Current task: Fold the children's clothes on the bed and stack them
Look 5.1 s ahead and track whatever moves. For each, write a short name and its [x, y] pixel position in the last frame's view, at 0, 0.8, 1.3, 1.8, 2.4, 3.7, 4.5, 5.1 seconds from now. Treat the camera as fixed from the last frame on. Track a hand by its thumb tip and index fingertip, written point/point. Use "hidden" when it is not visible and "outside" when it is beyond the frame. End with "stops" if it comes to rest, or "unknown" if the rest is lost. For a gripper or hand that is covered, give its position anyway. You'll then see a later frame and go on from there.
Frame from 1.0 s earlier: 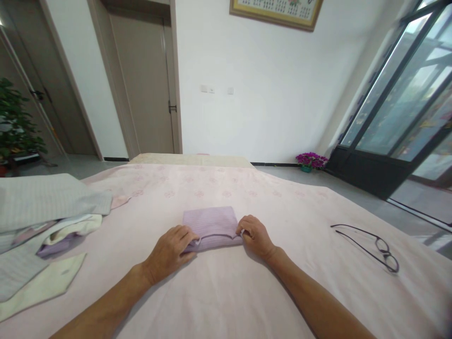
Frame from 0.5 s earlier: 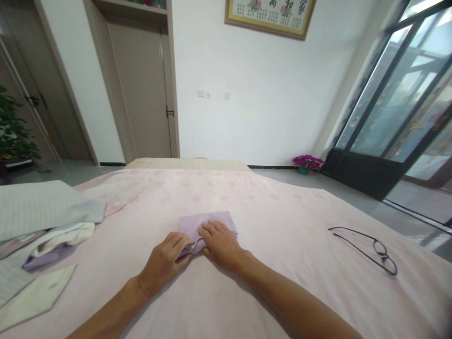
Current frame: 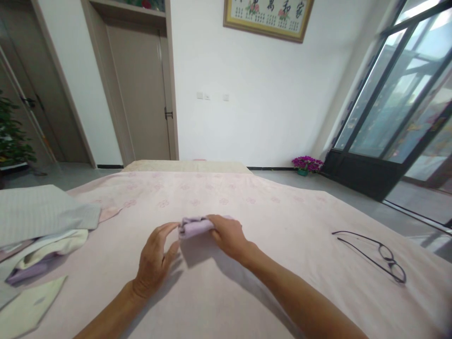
lilac children's garment: [200, 226] [247, 193] hidden hidden [250, 193] stops
gray striped long-sleeved shirt: [34, 214] [34, 214] [34, 214] [34, 214] [34, 214] [34, 214] [34, 214] [22, 211]
left hand: [176, 241]/[177, 226] [172, 230]/[173, 220] [175, 231]/[177, 221] [176, 232]/[178, 223] [180, 235]/[184, 236] [179, 248]/[178, 232] [130, 258]/[134, 237] outside
right hand: [214, 229]/[206, 221] [254, 192]/[256, 188] unknown

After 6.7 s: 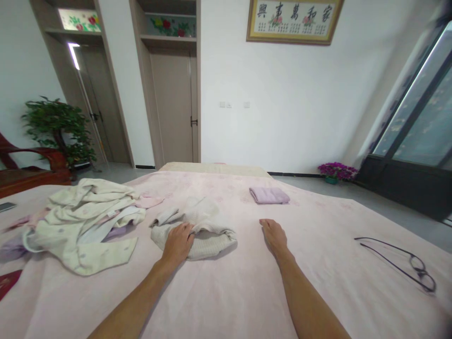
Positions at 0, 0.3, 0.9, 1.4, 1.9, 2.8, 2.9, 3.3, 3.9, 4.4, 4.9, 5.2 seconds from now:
gray striped long-sleeved shirt: [198, 228] [198, 228] [198, 228] [198, 228] [200, 228] [207, 228] [207, 228] [207, 228] [210, 234] [212, 234] [218, 237] [217, 239]
left hand: [192, 234]/[194, 227] [192, 235]/[194, 227] [191, 235]/[194, 228] [191, 234]/[195, 228] [192, 233]/[195, 227] [193, 227]/[194, 227] [190, 225]/[192, 226] [187, 223]/[188, 223] [183, 217]/[184, 218] [185, 221]/[182, 212] [186, 216]/[191, 216] [189, 217]/[192, 218]
right hand: [264, 220]/[261, 223] [264, 221]/[261, 223] [263, 224]/[260, 223] [253, 224]/[251, 227] [229, 235]/[236, 238] [242, 223]/[240, 222] [239, 227]/[237, 222] [242, 223]/[240, 212] [244, 217]/[242, 223] [247, 218]/[247, 224] [255, 211]/[253, 216] [250, 220]/[248, 216]

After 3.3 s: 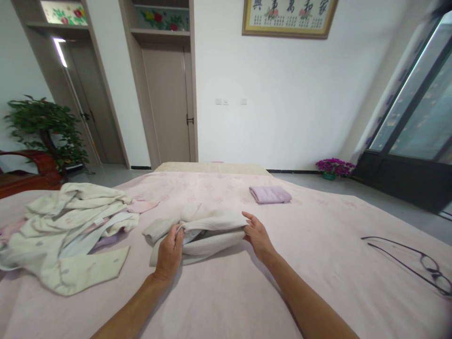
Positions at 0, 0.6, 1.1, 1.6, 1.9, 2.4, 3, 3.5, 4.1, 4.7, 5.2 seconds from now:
gray striped long-sleeved shirt: [206, 234] [209, 241] [211, 241] [218, 244] [217, 246] [215, 246] [229, 238] [211, 239] [210, 240] [220, 215] [227, 210]
left hand: [182, 230]/[185, 229] [178, 224]/[180, 224] [181, 228]/[178, 217] [181, 223]/[187, 222] [185, 223]/[189, 224] [184, 222]/[186, 224] [208, 241]/[211, 240] [198, 222]/[199, 222] [212, 232]/[211, 238] [177, 186]/[179, 189] [173, 175]/[173, 172]
right hand: [243, 228]/[241, 214] [246, 221]/[243, 227] [249, 222]/[249, 228] [258, 214]/[255, 219] [253, 223]/[250, 219] [254, 222]/[253, 226] [245, 215]/[238, 211] [231, 221]/[233, 228] [214, 244]/[212, 226] [268, 193]/[260, 188] [294, 166]/[288, 167]

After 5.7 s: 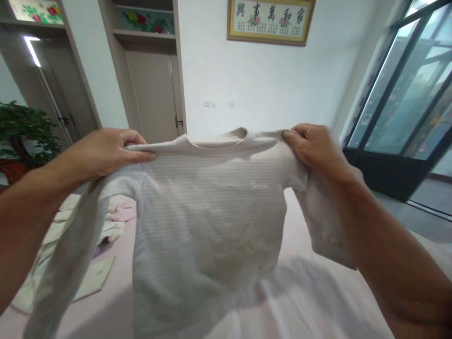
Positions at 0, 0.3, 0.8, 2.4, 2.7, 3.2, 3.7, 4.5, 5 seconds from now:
gray striped long-sleeved shirt: [210, 226] [213, 251] [216, 251] [216, 255] [216, 254] [217, 254] [217, 254] [217, 254] [212, 251]
left hand: [155, 155]/[142, 153] [178, 197]/[175, 194] [204, 216]/[205, 211] [204, 217]/[205, 210] [204, 217]/[205, 210] [204, 218]/[205, 210] [204, 218]/[205, 210] [200, 222]/[203, 216] [181, 198]/[182, 200]
right hand: [283, 135]/[286, 144] [247, 185]/[251, 189] [242, 203]/[248, 205] [298, 208]/[302, 210] [301, 211]/[305, 206] [260, 216]/[257, 209] [288, 219]/[289, 211] [248, 223]/[250, 214] [248, 223]/[250, 214]

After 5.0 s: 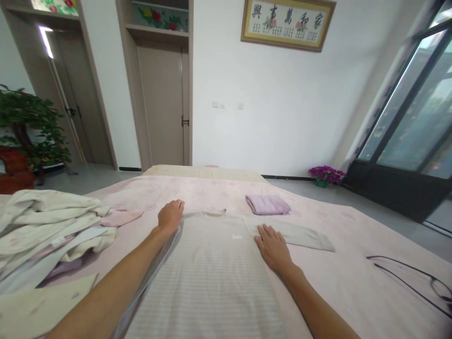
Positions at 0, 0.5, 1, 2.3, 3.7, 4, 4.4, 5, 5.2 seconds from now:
gray striped long-sleeved shirt: [213, 268] [213, 267] [209, 263] [211, 256] [208, 256] [206, 261] stops
left hand: [182, 204]/[183, 206] [197, 212]/[188, 218] [196, 211]/[188, 216] [195, 213]/[196, 204] [114, 198]/[118, 199] [164, 212]/[165, 205] [160, 223]/[161, 213] [190, 240]/[189, 226] [181, 249]/[182, 234]
right hand: [258, 239]/[259, 228] [255, 233]/[252, 226] [232, 213]/[232, 213] [232, 209]/[230, 206] [231, 209]/[230, 208] [231, 209]/[230, 207] [231, 209]/[229, 207] [219, 238]/[219, 225] [224, 250]/[223, 237]

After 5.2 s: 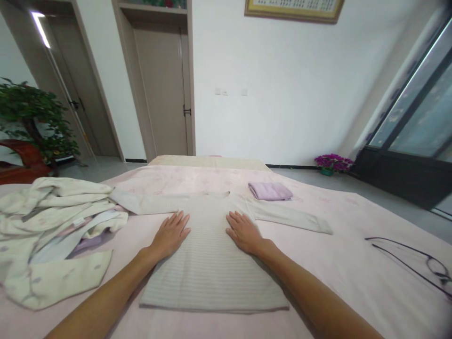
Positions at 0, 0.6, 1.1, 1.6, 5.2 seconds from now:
left hand: [188, 230]/[188, 218] [161, 266]/[172, 249] [157, 265]/[162, 261] outside/[233, 303] [232, 294]/[250, 268]
right hand: [228, 232]/[227, 220] [270, 303]/[245, 290] [255, 284]/[244, 275] [256, 221]/[251, 223] unknown

